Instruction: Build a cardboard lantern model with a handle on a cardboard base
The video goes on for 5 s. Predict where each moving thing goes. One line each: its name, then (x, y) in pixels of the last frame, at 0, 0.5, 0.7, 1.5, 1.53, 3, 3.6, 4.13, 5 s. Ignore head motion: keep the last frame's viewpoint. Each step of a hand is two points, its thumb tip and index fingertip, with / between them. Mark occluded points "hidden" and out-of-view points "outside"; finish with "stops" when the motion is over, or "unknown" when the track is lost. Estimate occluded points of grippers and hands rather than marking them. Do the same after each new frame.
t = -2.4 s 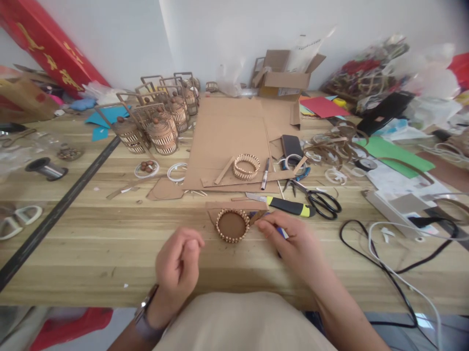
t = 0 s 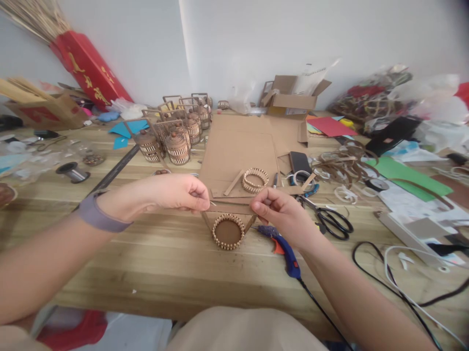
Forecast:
striped cardboard ring: (255, 179) (255, 179) (255, 179) (255, 179) (255, 179) (255, 179) (255, 179) (255, 179) (244, 191)
left hand: (212, 210)/(200, 213) (208, 210)/(199, 214) (206, 206)/(195, 213) (212, 207)/(198, 215) (212, 207)/(198, 215) (217, 209)/(203, 220) (218, 209)/(205, 222) (216, 209)/(205, 223) (217, 210)/(202, 217)
right hand: (250, 202)/(257, 210) (251, 202)/(258, 211) (250, 203)/(257, 211) (286, 190)/(287, 216) (288, 190)/(290, 218) (250, 212)/(259, 226) (250, 210)/(260, 225) (255, 201)/(258, 220) (258, 197)/(254, 198)

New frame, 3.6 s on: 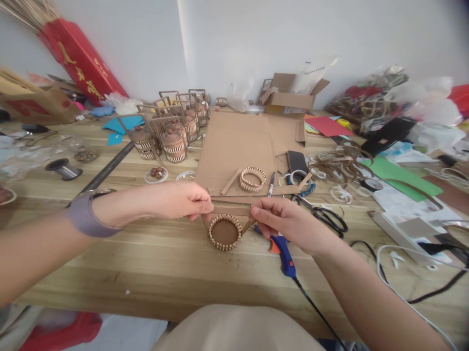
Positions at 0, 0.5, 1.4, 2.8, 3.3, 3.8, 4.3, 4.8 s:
round cardboard lantern base with handle: (224, 232) (224, 233) (224, 233) (224, 235) (225, 234) (228, 235) (212, 206) (176, 153)
striped cardboard ring: (252, 178) (252, 178) (241, 191) (225, 225) (225, 228) (229, 227) (209, 192) (173, 142)
left hand: (214, 209)/(201, 222) (212, 209)/(201, 223) (214, 210)/(198, 218) (213, 209)/(199, 217) (218, 220)/(215, 206) (224, 204)/(220, 205) (202, 156)/(204, 160) (167, 119)/(168, 123)
right hand: (247, 210)/(257, 226) (252, 202)/(255, 220) (255, 196)/(251, 197) (245, 220)/(238, 225) (259, 225)/(254, 215) (252, 209)/(252, 210) (268, 205)/(261, 207) (268, 213)/(260, 218)

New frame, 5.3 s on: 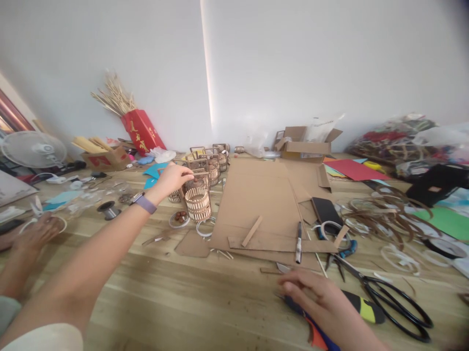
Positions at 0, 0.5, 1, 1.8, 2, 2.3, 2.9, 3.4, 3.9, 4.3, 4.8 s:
marker pen: (299, 243) (299, 243) (299, 243) (299, 243) (299, 243) (299, 243) (300, 243) (310, 246) (299, 234) (292, 255) (287, 302)
long wide cardboard strip: (283, 244) (283, 244) (283, 244) (283, 244) (283, 244) (283, 244) (279, 244) (281, 241) (277, 251) (280, 270) (275, 316)
short narrow cardboard strip: (251, 231) (251, 231) (251, 231) (251, 231) (251, 231) (251, 231) (253, 231) (255, 237) (256, 242) (255, 270) (190, 294)
right hand: (279, 282)/(274, 290) (198, 246)/(199, 236) (199, 257)/(201, 248) (238, 265)/(240, 278) (245, 272)/(247, 282) (268, 290)/(266, 301) (305, 249)/(297, 249) (316, 250)/(308, 250) (296, 247)/(291, 239) (296, 273)/(283, 263) (301, 344)/(278, 313)

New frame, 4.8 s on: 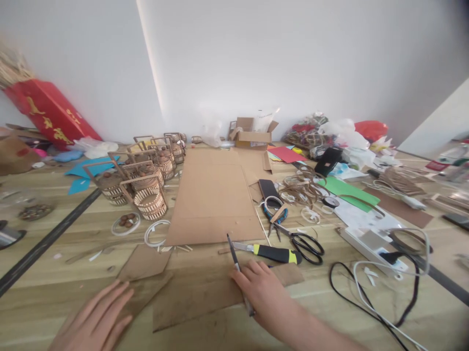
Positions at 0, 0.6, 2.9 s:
marker pen: (239, 272) (259, 225) (275, 191)
long wide cardboard strip: (224, 292) (257, 281) (257, 281)
left hand: (122, 317)/(133, 295) (166, 209)/(166, 212) (176, 213)/(175, 217)
right hand: (251, 300)/(234, 284) (249, 245)/(246, 229) (255, 192)/(258, 190)

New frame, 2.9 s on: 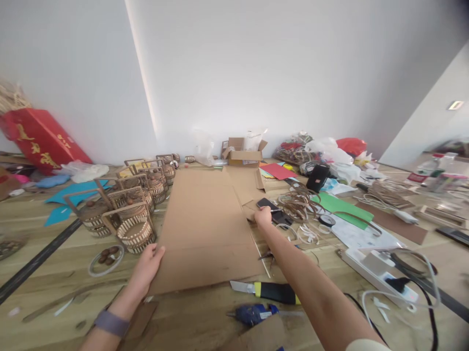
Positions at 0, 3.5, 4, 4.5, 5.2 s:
large cardboard sheet: (206, 222) hidden hidden (242, 154) (239, 161)
marker pen: (270, 211) (238, 199) hidden hidden hidden
right hand: (249, 212)/(253, 210) (237, 214)/(238, 208) (225, 207)/(226, 200) (228, 212)/(229, 205) (228, 208)/(227, 201)

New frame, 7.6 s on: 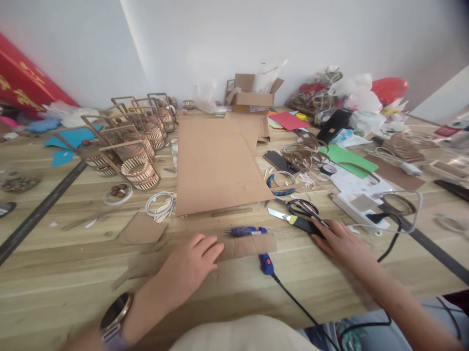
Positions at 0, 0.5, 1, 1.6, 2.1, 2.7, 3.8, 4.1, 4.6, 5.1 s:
round cardboard lantern base with handle: (141, 175) (141, 175) (141, 175) (141, 175) (141, 175) (141, 175) (156, 158) (197, 155) (211, 154) (211, 154)
striped cardboard ring: (136, 167) (136, 167) (136, 167) (136, 167) (136, 167) (136, 167) (151, 147) (195, 144) (212, 145) (212, 145)
large cardboard sheet: (214, 163) (214, 163) (214, 163) (214, 149) (211, 150) (218, 182) stops
marker pen: (315, 216) (306, 226) (293, 225) (252, 215) (260, 195) (278, 217) (240, 207) (239, 207) (240, 207) (305, 212)
long wide cardboard strip: (207, 253) (212, 198) (211, 193) (211, 181) (211, 179) (214, 227) (210, 226) (210, 226) (210, 226) (212, 229)
blue hot glue gun: (254, 235) (254, 235) (279, 237) (312, 215) stops
black and yellow utility knife: (303, 224) (307, 230) (318, 231) stops
left hand: (211, 262)/(220, 248) (217, 210)/(221, 198) (204, 202)/(218, 197) (197, 187)/(211, 182) (196, 187)/(210, 181) (215, 255)/(218, 239) (145, 111)/(149, 111) (196, 116)/(202, 115) (219, 148)/(221, 138) (215, 252)/(217, 228)
right hand: (314, 234)/(308, 219) (299, 247)/(296, 240) (286, 252)/(285, 253) (266, 234)/(257, 228) (266, 208)/(259, 200) (288, 240)/(277, 236) (245, 225)/(239, 218) (245, 225)/(239, 218) (244, 225)/(239, 218) (300, 231)/(300, 226)

